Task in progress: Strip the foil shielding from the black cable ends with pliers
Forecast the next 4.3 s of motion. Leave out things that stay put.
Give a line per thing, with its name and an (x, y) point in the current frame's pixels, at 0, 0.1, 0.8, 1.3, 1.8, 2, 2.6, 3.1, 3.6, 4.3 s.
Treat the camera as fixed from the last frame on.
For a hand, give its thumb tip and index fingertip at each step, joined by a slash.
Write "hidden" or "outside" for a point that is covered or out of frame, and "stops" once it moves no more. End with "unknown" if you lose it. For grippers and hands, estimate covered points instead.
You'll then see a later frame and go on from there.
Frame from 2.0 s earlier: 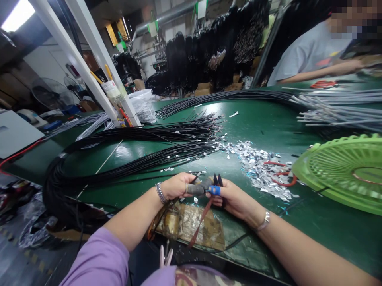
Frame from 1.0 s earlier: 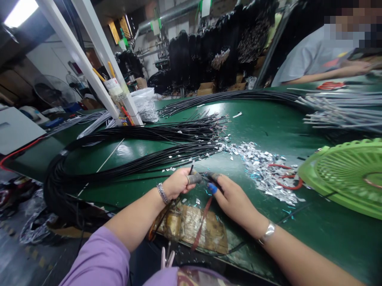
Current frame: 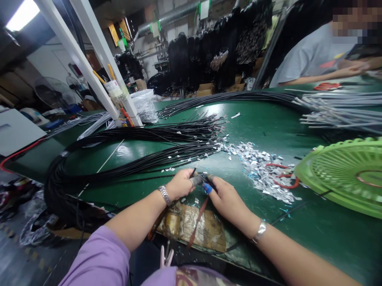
small black pliers with red strap: (208, 182) (208, 182) (209, 182) (209, 182) (220, 180) (218, 180) (214, 185) (220, 181) stops
left hand: (209, 177)/(198, 182) (209, 176)/(198, 182) (205, 173)/(196, 179) (205, 171)/(195, 178) (209, 179)/(198, 184) (211, 183)/(198, 185) (207, 181)/(198, 184) (206, 185)/(197, 185) (211, 186)/(198, 188) (211, 184)/(199, 186)

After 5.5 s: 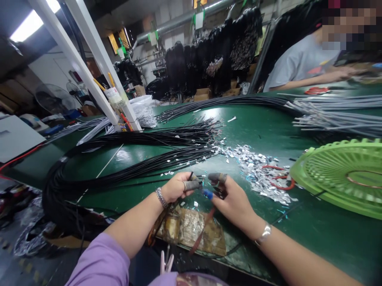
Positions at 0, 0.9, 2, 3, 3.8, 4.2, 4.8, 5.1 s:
small black pliers with red strap: (217, 189) (223, 183) (221, 185) (222, 186) (213, 192) (214, 189) (217, 183) (217, 185)
black cable: (194, 180) (197, 183) (194, 180) (196, 180) (197, 189) (197, 184) stops
left hand: (204, 182)/(196, 186) (207, 188)/(195, 191) (200, 187)/(194, 191) (204, 185)/(193, 189) (201, 195)/(197, 198) (205, 191)/(197, 189) (202, 191)/(197, 190) (205, 188)/(197, 188)
right hand: (206, 189)/(207, 179) (207, 186)/(211, 191) (211, 188)/(219, 190) (211, 183)/(217, 191) (211, 194)/(217, 197) (203, 189)/(207, 193) (203, 181)/(208, 189) (203, 188)/(209, 191)

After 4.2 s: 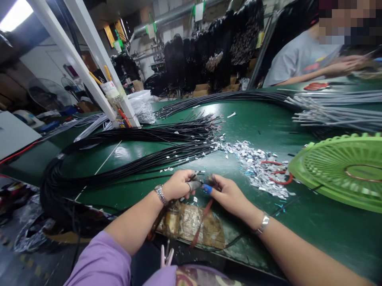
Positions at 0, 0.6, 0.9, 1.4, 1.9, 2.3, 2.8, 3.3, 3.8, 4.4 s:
small black pliers with red strap: (213, 184) (217, 179) (216, 180) (213, 188) (213, 188) (221, 178) (215, 185) (215, 183) (220, 181) (223, 179)
left hand: (205, 186)/(197, 185) (201, 186)/(196, 186) (204, 184)/(196, 184) (204, 188)/(197, 188) (206, 189)/(194, 189) (202, 180)/(192, 182) (202, 185)/(195, 189) (203, 185)/(195, 188) (204, 178)/(195, 183) (205, 182)/(197, 184)
right hand: (203, 185)/(207, 188) (203, 177)/(208, 185) (203, 184)/(208, 187) (215, 191)/(214, 191) (210, 191)/(214, 193) (213, 173)/(218, 182) (214, 188)/(219, 190) (210, 184)/(218, 188) (208, 178)/(212, 179) (210, 176)/(209, 183)

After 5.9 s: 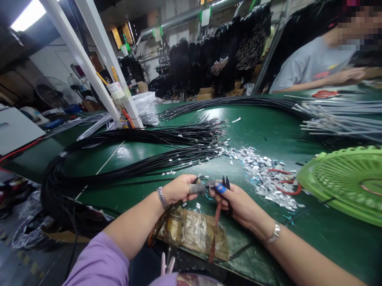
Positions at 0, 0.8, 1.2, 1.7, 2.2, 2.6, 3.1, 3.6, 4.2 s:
right hand: (214, 183)/(211, 193) (209, 187)/(212, 192) (211, 188)/(214, 193) (214, 183)/(212, 193) (214, 182)/(213, 194) (214, 182)/(213, 194) (215, 179)/(209, 187) (208, 189)/(212, 192) (210, 184)/(214, 186)

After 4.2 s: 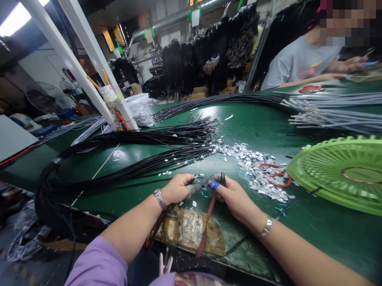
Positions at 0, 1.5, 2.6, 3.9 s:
small black pliers with red strap: (223, 182) (215, 202) hidden hidden
black cable: (195, 181) (195, 197) outside outside
left hand: (206, 188)/(195, 191) (207, 212)/(195, 209) outside outside
right hand: (204, 182)/(209, 184) (208, 214)/(211, 213) outside (181, 243)/(176, 266)

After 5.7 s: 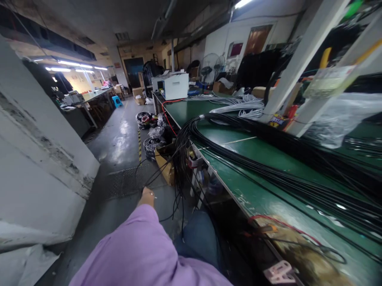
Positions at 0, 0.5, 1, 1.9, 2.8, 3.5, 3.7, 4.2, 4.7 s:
black cable: hidden (183, 177) (294, 281) outside outside outside outside outside outside

